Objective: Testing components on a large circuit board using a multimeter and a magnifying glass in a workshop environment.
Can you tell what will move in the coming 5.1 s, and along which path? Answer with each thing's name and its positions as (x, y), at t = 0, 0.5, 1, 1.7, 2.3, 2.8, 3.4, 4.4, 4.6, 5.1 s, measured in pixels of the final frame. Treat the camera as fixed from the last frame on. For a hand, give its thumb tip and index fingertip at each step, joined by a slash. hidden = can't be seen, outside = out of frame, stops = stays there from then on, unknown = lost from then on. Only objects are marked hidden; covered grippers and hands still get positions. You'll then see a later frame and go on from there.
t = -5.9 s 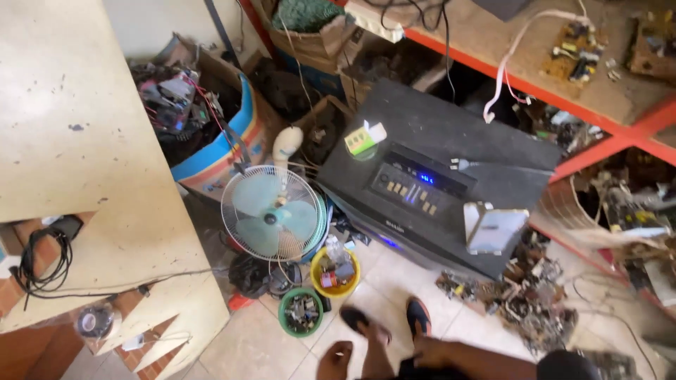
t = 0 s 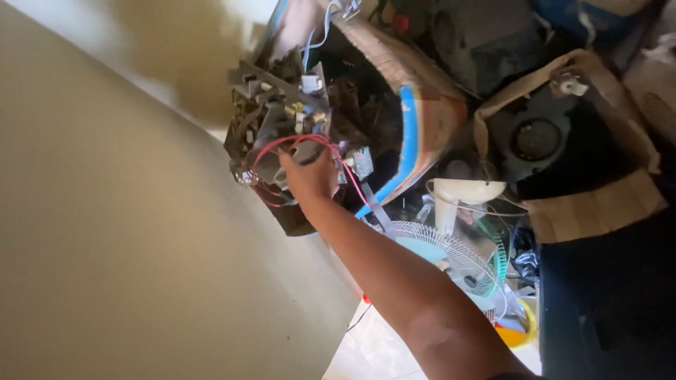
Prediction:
dusty brown circuit board with red wires: (287, 132) (303, 145) (349, 225) outside outside outside outside outside outside outside
right hand: (279, 155)/(319, 148) (349, 192)/(357, 181) (456, 327)/(453, 296) outside outside outside outside outside outside outside

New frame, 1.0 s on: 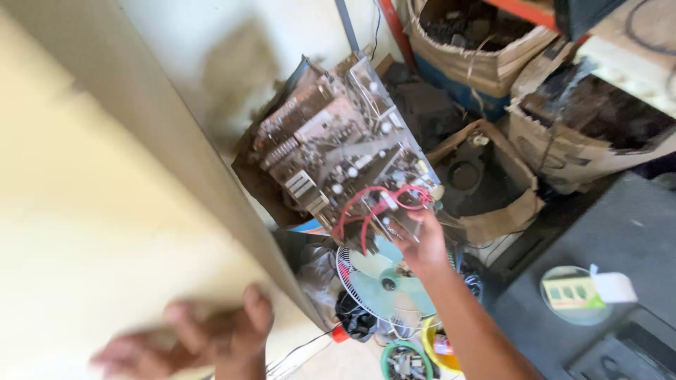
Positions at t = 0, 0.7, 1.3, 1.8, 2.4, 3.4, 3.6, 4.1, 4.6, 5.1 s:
dusty brown circuit board with red wires: (349, 156) (406, 363) outside outside outside outside outside outside outside outside
left hand: (273, 283)/(249, 294) outside outside outside outside outside outside outside outside outside
right hand: (409, 215)/(407, 206) outside outside outside outside outside outside outside outside outside

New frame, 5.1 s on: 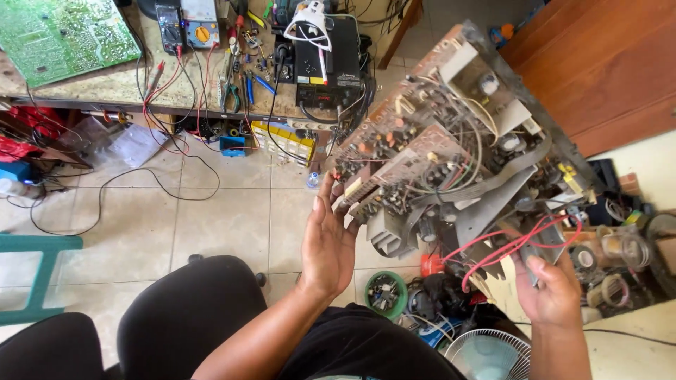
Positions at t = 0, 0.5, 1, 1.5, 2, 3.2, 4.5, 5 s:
dusty brown circuit board with red wires: (465, 169) (445, 190) (478, 230) (482, 236) (450, 215) (240, 193) outside outside
black office chair: (190, 320) (190, 320) (190, 320) (190, 320) (190, 320) (190, 320) (95, 346) (197, 295)
left hand: (315, 200)/(333, 171) (333, 257)/(325, 214) (411, 320)/(416, 265) (419, 264)/(426, 225) (357, 226)/(368, 207) (111, 308)/(118, 299) outside outside
right hand: (534, 260)/(530, 224) (534, 268)/(511, 237) (566, 271)/(548, 268) (583, 273)/(552, 272) (560, 257)/(525, 256) (283, 178)/(280, 179) outside outside

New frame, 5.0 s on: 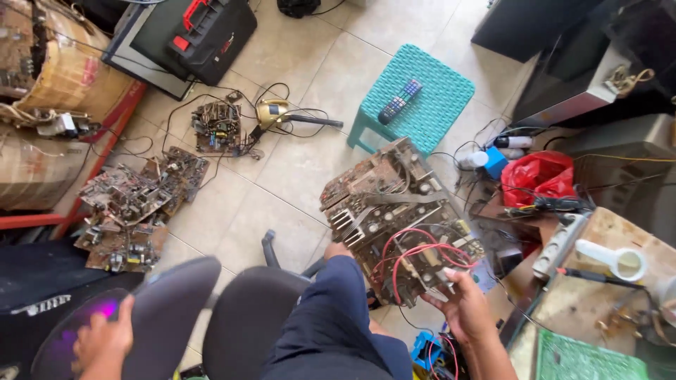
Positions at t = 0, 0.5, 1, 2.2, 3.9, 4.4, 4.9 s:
dusty brown circuit board with red wires: (401, 222) (338, 161) (319, 171) (296, 169) stops
black office chair: (251, 322) (313, 308) (313, 308) (313, 308) (313, 308) (336, 299) (361, 289)
right hand: (448, 273)/(445, 270) (346, 172)/(360, 174) (318, 177)/(341, 177) (347, 257)/(350, 257) (323, 308)/(333, 298) unknown

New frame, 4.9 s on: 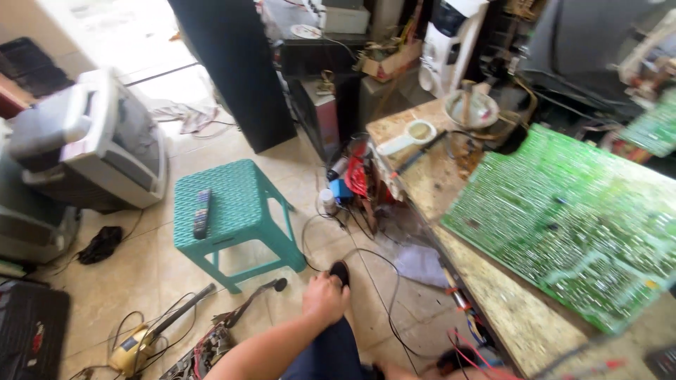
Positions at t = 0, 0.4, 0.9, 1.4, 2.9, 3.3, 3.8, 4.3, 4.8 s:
black office chair: outside (375, 367) outside stops
large green circuit board: (565, 222) (565, 222) (565, 222) (565, 222) (550, 222) (554, 225) (549, 223) (558, 221) (542, 220)
left hand: (346, 287)/(338, 288) (377, 277)/(370, 274) (392, 254)/(388, 247) (434, 154)/(439, 149) (497, 164)/(504, 152) (497, 155)/(496, 152) (500, 149)/(498, 152) (494, 146)/(491, 158) (452, 162)/(460, 166)
right hand: outside/(367, 376) outside outside outside outside outside outside outside (552, 354)/(584, 344)

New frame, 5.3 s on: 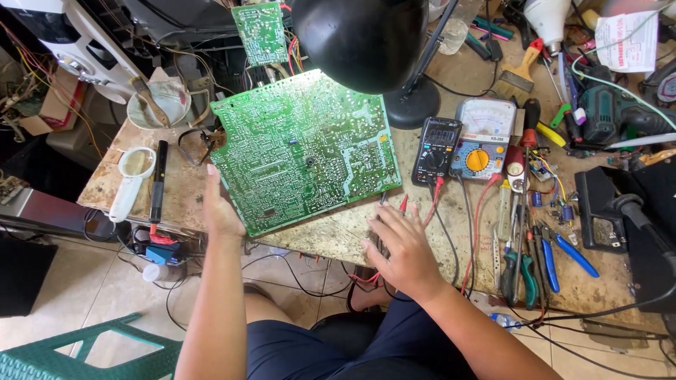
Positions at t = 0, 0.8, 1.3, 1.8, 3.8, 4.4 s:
left hand: (206, 174)/(221, 165) (215, 166)/(224, 156) (170, 277)/(178, 265) (201, 339)/(198, 338) (231, 265)/(228, 273) (263, 264)/(255, 268)
right hand: (364, 243)/(367, 224) (404, 251)/(395, 239) (406, 278)/(422, 237) (413, 290)/(431, 254) (425, 275)/(436, 248) (412, 293)/(428, 252)

